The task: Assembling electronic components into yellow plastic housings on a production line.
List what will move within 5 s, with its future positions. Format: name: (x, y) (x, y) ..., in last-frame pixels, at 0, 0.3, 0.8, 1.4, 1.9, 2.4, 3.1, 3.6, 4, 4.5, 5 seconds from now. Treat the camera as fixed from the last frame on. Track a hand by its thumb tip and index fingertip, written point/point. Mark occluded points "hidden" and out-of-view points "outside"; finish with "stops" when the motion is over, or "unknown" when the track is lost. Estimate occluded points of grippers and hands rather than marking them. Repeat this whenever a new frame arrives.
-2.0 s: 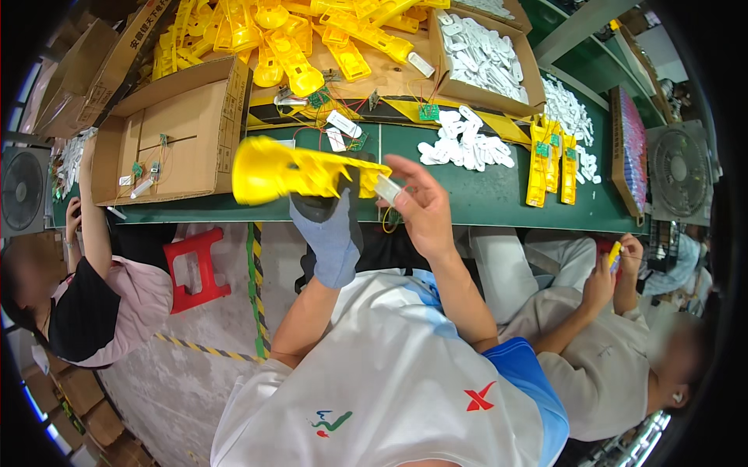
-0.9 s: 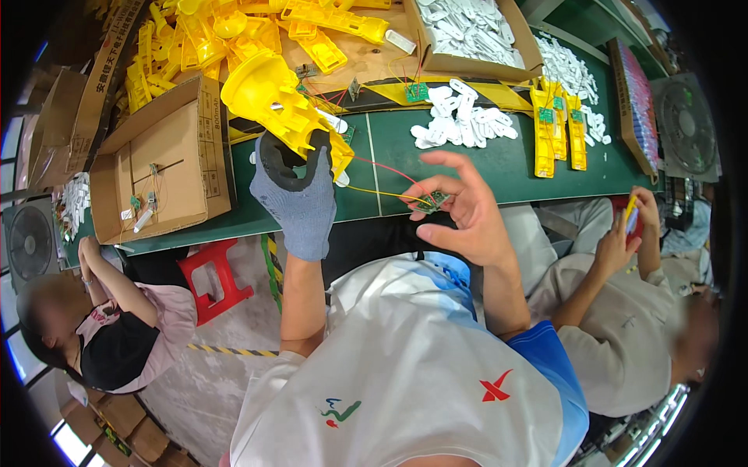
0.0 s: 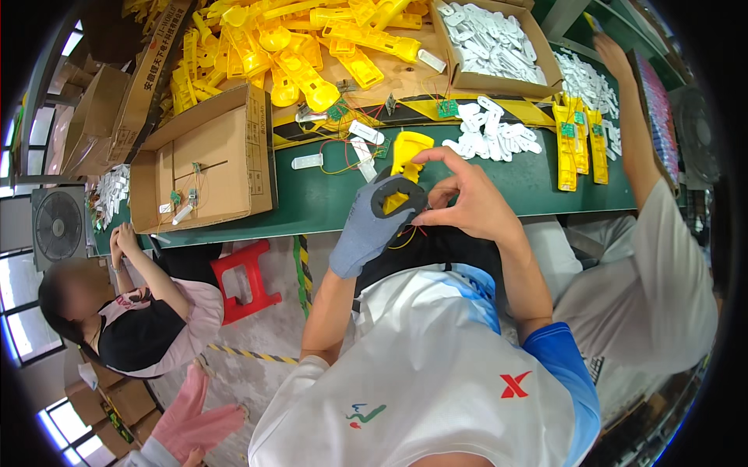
yellow plastic housing: (404, 169) (384, 186) (394, 195) (385, 170) (393, 191) (395, 192) (398, 184) (405, 192) (401, 192) (373, 198) (385, 193)
green circuit board with wired battery: (423, 210) (401, 200) (398, 203) (410, 196) (402, 179) (400, 177) (399, 172) (405, 181) (401, 180) (372, 186) (381, 177)
left hand: (414, 208)/(413, 193) (389, 177)/(397, 182) (392, 184)/(401, 179) (411, 204)/(388, 156) (369, 179)/(375, 152) (376, 180)/(373, 153) (388, 184)/(380, 160) (393, 192)/(385, 167) (400, 189)/(389, 175) (368, 182)/(370, 176) (383, 181)/(375, 154)
right hand: (421, 220)/(421, 167) (445, 201)/(449, 189) (425, 210)/(416, 203) (420, 200)/(422, 195) (413, 180)/(410, 175) (413, 175)/(411, 167) (415, 178)/(414, 169) (418, 190)/(417, 187) (414, 189)/(417, 189) (481, 139)/(483, 129) (466, 135)/(470, 131)

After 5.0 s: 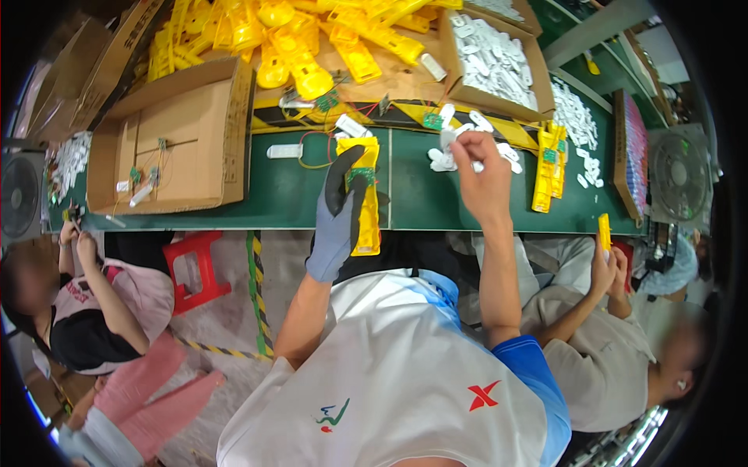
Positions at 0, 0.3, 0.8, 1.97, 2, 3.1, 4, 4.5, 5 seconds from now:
yellow plastic housing: (363, 195) (365, 197) (361, 180) (368, 182) (369, 181) (368, 180) (566, 182) (574, 179) (574, 179)
green circuit board with wired battery: (361, 177) (364, 179) (365, 179) (373, 173) (373, 172) (376, 174) (569, 169) (578, 164) (578, 164)
white oval plastic piece: (449, 140) (386, 200) (389, 191) (381, 171) (382, 170) (385, 175) hidden hidden hidden
yellow plastic housing: hidden hidden hidden hidden hidden hidden hidden (331, 28) (319, 151)
left hand: (364, 183)/(358, 153) (376, 192)/(361, 155) (369, 184)/(354, 155) (371, 177)/(367, 164) (372, 177)/(369, 164) (376, 178)/(366, 157) (381, 126)/(376, 102) (371, 28)/(347, 4) (324, 173)/(340, 158)
right hand: (455, 147)/(459, 144) (398, 201)/(399, 192) (397, 189)/(392, 175) (384, 188)/(380, 162) (385, 187)/(380, 161) (390, 200)/(392, 161) (567, 168)/(577, 170) (448, 163)/(452, 143) (432, 58)/(436, 59)

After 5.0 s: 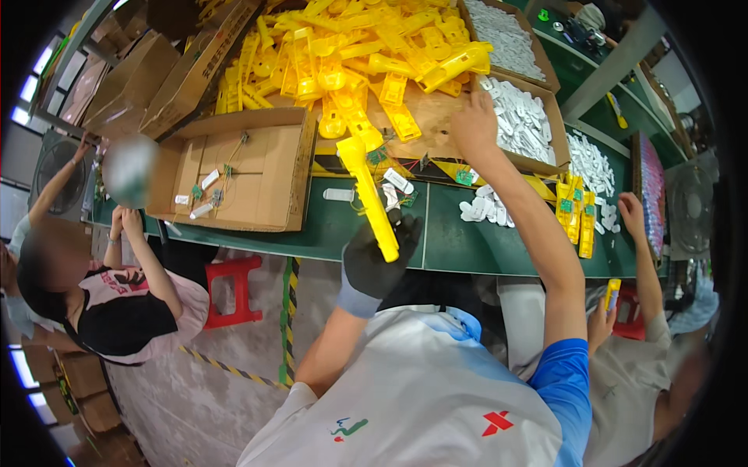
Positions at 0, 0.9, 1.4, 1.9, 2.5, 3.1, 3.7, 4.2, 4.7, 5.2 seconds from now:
yellow plastic housing: (367, 196) (371, 244) (373, 240) (368, 230) (374, 237) (363, 203) (359, 169) (322, 156) (305, 158) (321, 176)
green circuit board with wired battery: (465, 177) (436, 227) (419, 253) (426, 257) (433, 262) (432, 255) (431, 247) (405, 248) (425, 250) (436, 248)
left hand: (370, 214)/(383, 204) (389, 239)/(383, 212) (392, 242)/(392, 217) (399, 240)/(369, 213) (406, 237)/(398, 212) (391, 217)/(357, 193) (381, 190)/(346, 164) (351, 187)/(288, 152) (324, 163)/(299, 151) (330, 177)/(315, 162)
right hand: (462, 118)/(466, 118) (426, 237)/(422, 219) (424, 235)/(424, 209) (437, 233)/(436, 213) (431, 234)/(431, 211) (421, 218)/(419, 217) (420, 255)/(430, 247) (403, 267)/(408, 224) (417, 259)/(433, 244) (421, 255)/(447, 240)

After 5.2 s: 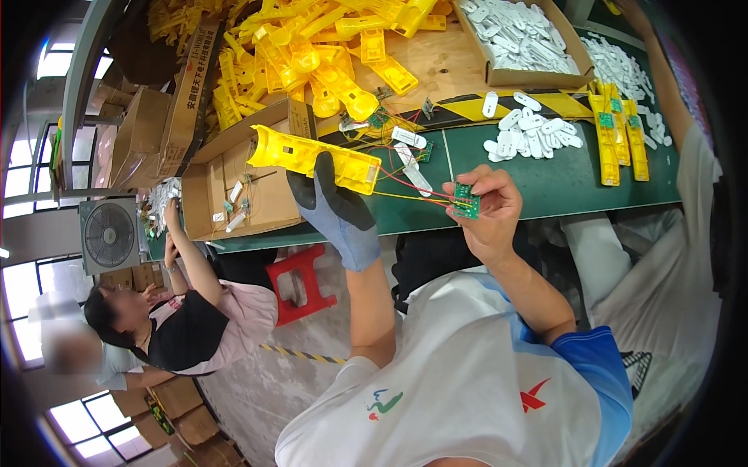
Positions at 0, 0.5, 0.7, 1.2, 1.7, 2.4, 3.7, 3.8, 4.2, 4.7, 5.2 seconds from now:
yellow plastic housing: (316, 160) (306, 170) (306, 173) (304, 185) (310, 187) (339, 141) (410, 188) (410, 188) (411, 196) stops
green circuit board with wired battery: (466, 202) (476, 191) (477, 187) (480, 176) (469, 172) (464, 206) (426, 176) (426, 176) (435, 170) (436, 177) (433, 184)
left hand: (322, 159)/(308, 147) (309, 172)/(302, 161) (314, 171)/(301, 163) (319, 182)/(289, 186) (338, 181)/(294, 192) (354, 154)/(322, 142) (417, 179)/(416, 174) (419, 180)/(419, 175) (407, 188)/(420, 181) (422, 201)/(420, 189) (411, 193)/(412, 172)
right hand: (444, 215)/(470, 192) (455, 200)/(483, 185) (458, 196)/(487, 183) (463, 183)/(489, 171) (458, 177)/(477, 168) (462, 214)/(483, 180) (438, 184)/(436, 164) (441, 184)/(438, 168) (451, 182)/(453, 174) (455, 184)/(458, 177) (451, 190)/(452, 183)

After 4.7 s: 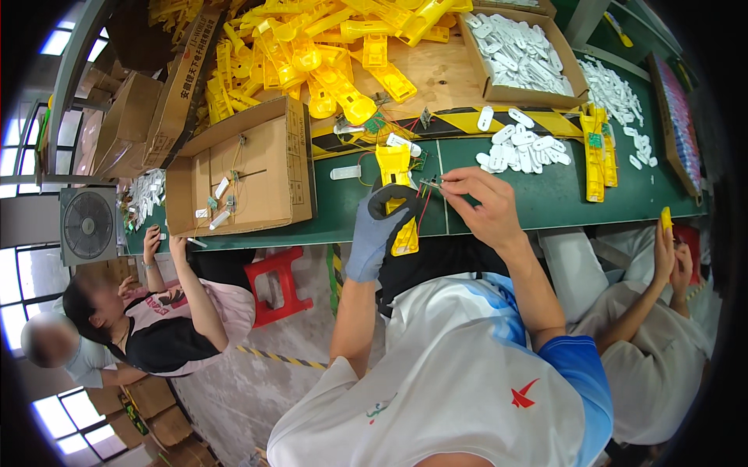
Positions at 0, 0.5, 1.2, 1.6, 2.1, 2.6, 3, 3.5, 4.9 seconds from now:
yellow plastic housing: (399, 198) (400, 202) (415, 199) (417, 197) (419, 196) (418, 196) (418, 196) (421, 196) (426, 196)
left hand: (413, 207)/(412, 195) (406, 199)/(407, 178) (398, 185)/(395, 162) (401, 184)/(406, 167) (402, 186)/(409, 171) (401, 185)/(409, 171) (401, 185)/(408, 169) (409, 187)/(413, 173) (410, 191)/(413, 178)
right hand: (449, 193)/(453, 186) (443, 198)/(445, 191) (432, 184)/(430, 177) (439, 183)/(435, 178) (439, 182)/(436, 176) (438, 181)/(435, 176) (435, 184)/(432, 178) (434, 182)/(433, 176) (435, 187)/(437, 186)

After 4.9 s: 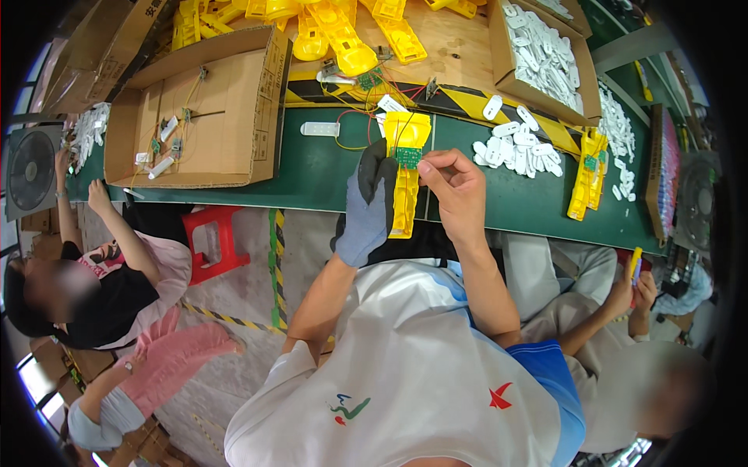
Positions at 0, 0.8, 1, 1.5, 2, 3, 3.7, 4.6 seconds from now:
white oval plastic piece: (492, 107) (492, 107) (492, 107) (487, 101) (448, 144) (439, 178) (431, 175) (439, 173)
left hand: (389, 165)/(394, 150) (416, 160)/(413, 142) (412, 166)/(404, 141) (407, 156)/(396, 137) (411, 152)/(397, 123) (414, 166)/(417, 145) (412, 168)/(414, 150) (410, 162)/(409, 142)
right hand: (421, 167)/(423, 167) (431, 169)/(430, 156) (443, 166)/(435, 158) (488, 109)/(499, 100) (448, 153)/(445, 136) (428, 179)/(430, 176) (427, 177)/(425, 158) (433, 173)/(432, 173)

